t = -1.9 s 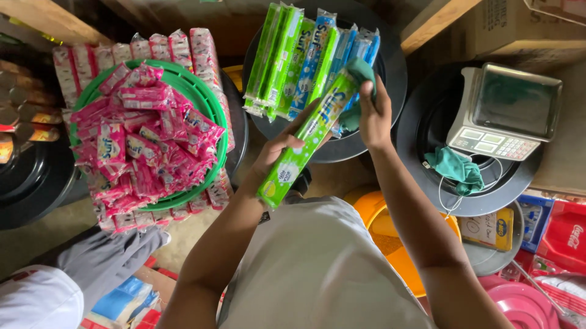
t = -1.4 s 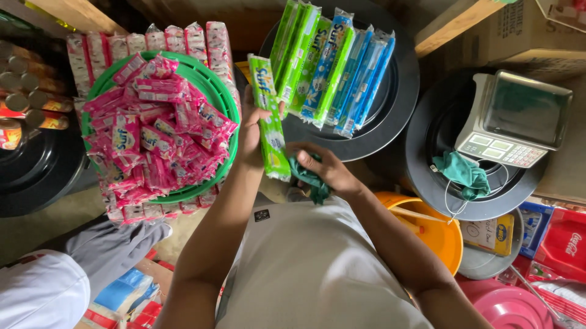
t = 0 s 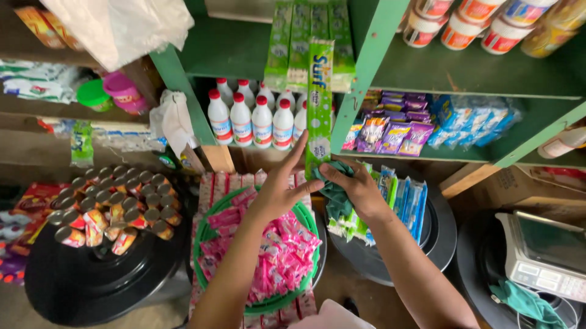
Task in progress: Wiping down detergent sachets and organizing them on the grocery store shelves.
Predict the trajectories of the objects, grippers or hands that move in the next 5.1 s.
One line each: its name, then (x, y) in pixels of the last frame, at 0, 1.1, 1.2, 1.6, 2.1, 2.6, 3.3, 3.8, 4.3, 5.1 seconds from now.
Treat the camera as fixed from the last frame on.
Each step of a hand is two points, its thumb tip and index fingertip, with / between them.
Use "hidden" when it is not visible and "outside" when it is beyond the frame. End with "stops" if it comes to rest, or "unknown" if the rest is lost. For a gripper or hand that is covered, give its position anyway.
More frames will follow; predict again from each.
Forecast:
green Surf detergent bar pack: (320, 108) (317, 38) (320, 35) (319, 33) (323, 45) hidden hidden hidden hidden hidden
green Surf detergent bar pack: (392, 195) (392, 195) (392, 195) (392, 195) (392, 195) (392, 195) (392, 195) (393, 194) (412, 193) (378, 202)
dark green wiping cloth: (336, 187) (329, 95) (329, 90) (325, 82) (358, 151) (425, 244) (444, 233) (437, 240) (434, 228) (385, 201)
left hand: (324, 187)/(305, 131) (311, 75)/(298, 60) (312, 79)/(300, 59) (308, 80)/(307, 57) (315, 109)/(317, 88) (345, 205)/(352, 204) (394, 223)/(385, 208) (387, 224)/(378, 208) (385, 217)/(390, 209) (367, 194)/(383, 185)
right hand: (325, 169)/(319, 160) (319, 88)/(332, 69) (320, 82)/(331, 61) (321, 73)/(328, 57) (361, 136)/(364, 134) (440, 237)/(427, 217) (459, 227)/(440, 223) (447, 243)/(443, 239) (438, 223)/(429, 219) (383, 215)/(383, 190)

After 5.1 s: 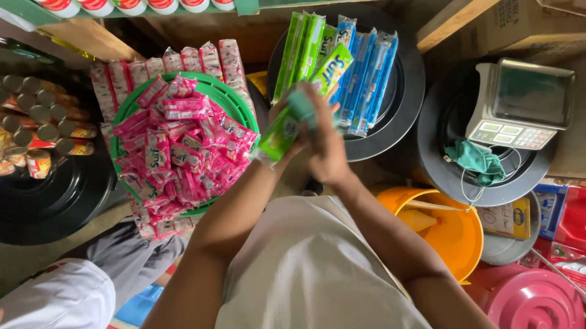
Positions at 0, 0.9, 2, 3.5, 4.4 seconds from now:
green Surf detergent bar pack: (305, 104) (294, 118) (283, 134) (272, 124) (296, 125)
dark green wiping cloth: (303, 110) (257, 145) (309, 73) (328, 107) (296, 91)
left hand: (291, 93)/(315, 77) (274, 100)/(300, 89) (276, 113)/(302, 97) (266, 115)/(286, 99) (281, 106)/(299, 96)
right hand: (301, 129)/(299, 94) (256, 168)/(242, 137) (314, 88)/(305, 62) (352, 96)/(331, 87) (300, 100)/(293, 77)

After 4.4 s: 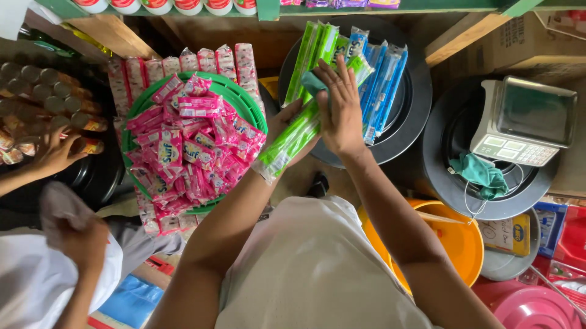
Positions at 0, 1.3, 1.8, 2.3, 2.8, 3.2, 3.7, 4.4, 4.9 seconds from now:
green Surf detergent bar pack: (309, 119) (311, 115) (303, 117) (293, 125) (294, 129) (278, 127) (269, 111) (258, 70) outside
dark green wiping cloth: (315, 83) (284, 111) (279, 129) (287, 100) (352, 72) (314, 146) (305, 166) (288, 158) (219, 117)
left hand: (296, 99)/(315, 90) (278, 104)/(298, 100) (262, 115)/(284, 100) (281, 137)/(304, 97) (275, 149)/(311, 107) (282, 114)/(279, 85) (271, 125)/(254, 73) (251, 116)/(238, 65) (165, 89)/(143, 30)
right hand: (318, 92)/(313, 69) (294, 125)/(281, 97) (279, 146)/(267, 116) (296, 116)/(291, 84) (365, 67)/(353, 55) (317, 118)/(304, 125) (286, 159)/(284, 147) (267, 153)/(264, 138) (187, 110)/(182, 74)

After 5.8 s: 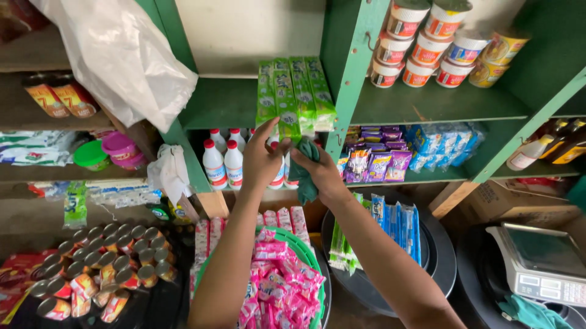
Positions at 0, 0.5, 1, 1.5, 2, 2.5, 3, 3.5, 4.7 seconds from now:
green Surf detergent bar pack: (286, 103) (288, 90) (290, 86) hidden hidden hidden hidden hidden hidden
green Surf detergent bar pack: (358, 213) (358, 213) (358, 213) (358, 213) (358, 213) (358, 213) (375, 221) (441, 247) (441, 226)
dark green wiping cloth: (305, 168) (298, 142) (315, 177) (377, 244) (436, 291) (453, 287) (436, 276) (450, 218) (445, 263)
left hand: (289, 140)/(277, 116) (284, 123)/(282, 101) (286, 117)/(284, 96) (315, 147)/(312, 126) (374, 252)/(379, 241) (362, 246)/(349, 229) (376, 253)/(366, 246) (439, 297)/(421, 271) (410, 222)/(438, 219)
right hand: (295, 153)/(294, 150) (285, 145)/(302, 114) (309, 163)/(311, 148) (382, 220)/(368, 221) (442, 276)/(431, 276) (458, 276)/(446, 278) (439, 267)/(429, 269) (449, 212)/(438, 214) (445, 285)/(433, 246)

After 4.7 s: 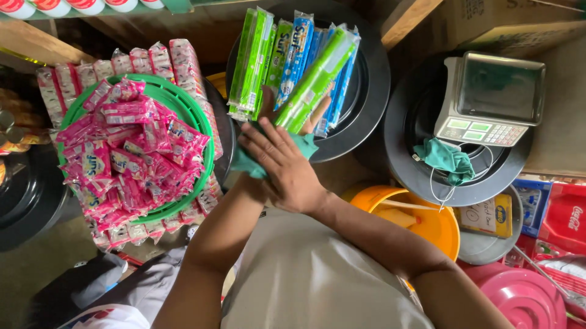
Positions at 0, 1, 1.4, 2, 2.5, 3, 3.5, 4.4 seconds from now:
green Surf detergent bar pack: (309, 91) (298, 136) (310, 93) (290, 109) (300, 97) (311, 71) (304, 104) (274, 67)
dark green wiping cloth: (270, 154) (330, 61) (267, 131) (292, 58) (359, 70) (281, 154) (321, 27) (242, 129)
left hand: (265, 84)/(314, 78) (266, 99)/(317, 93) (254, 86)/(298, 67) (276, 118)/(289, 63) (286, 114)/(296, 56) (285, 73)/(322, 51) (271, 72)/(321, 60) (220, 62)/(270, 44)
right hand: (267, 177)/(251, 132) (330, 77)/(333, 39) (278, 152)/(269, 104) (300, 80)/(302, 25) (384, 50)/(358, 32) (268, 179)/(260, 137) (321, 51)/(323, 7) (248, 156)/(231, 123)

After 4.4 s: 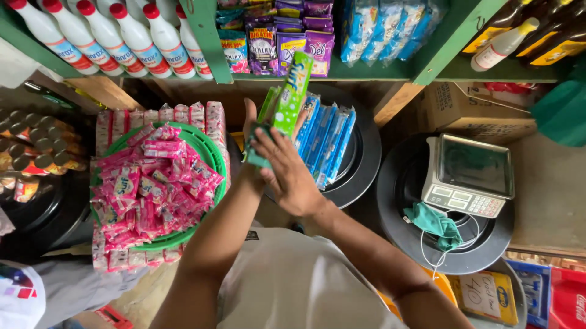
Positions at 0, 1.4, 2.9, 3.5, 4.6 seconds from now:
green Surf detergent bar pack: (287, 108) (244, 123) outside outside outside
dark green wiping cloth: (260, 146) (274, 178) (60, 43) (98, 34) (190, 69)
left hand: (249, 99)/(288, 89) (260, 132)/(233, 98) (34, 25)/outside outside outside
right hand: (262, 169)/(252, 140) (262, 157)/(259, 156) outside/(41, 9) outside/(92, 2) (189, 42)/(192, 39)

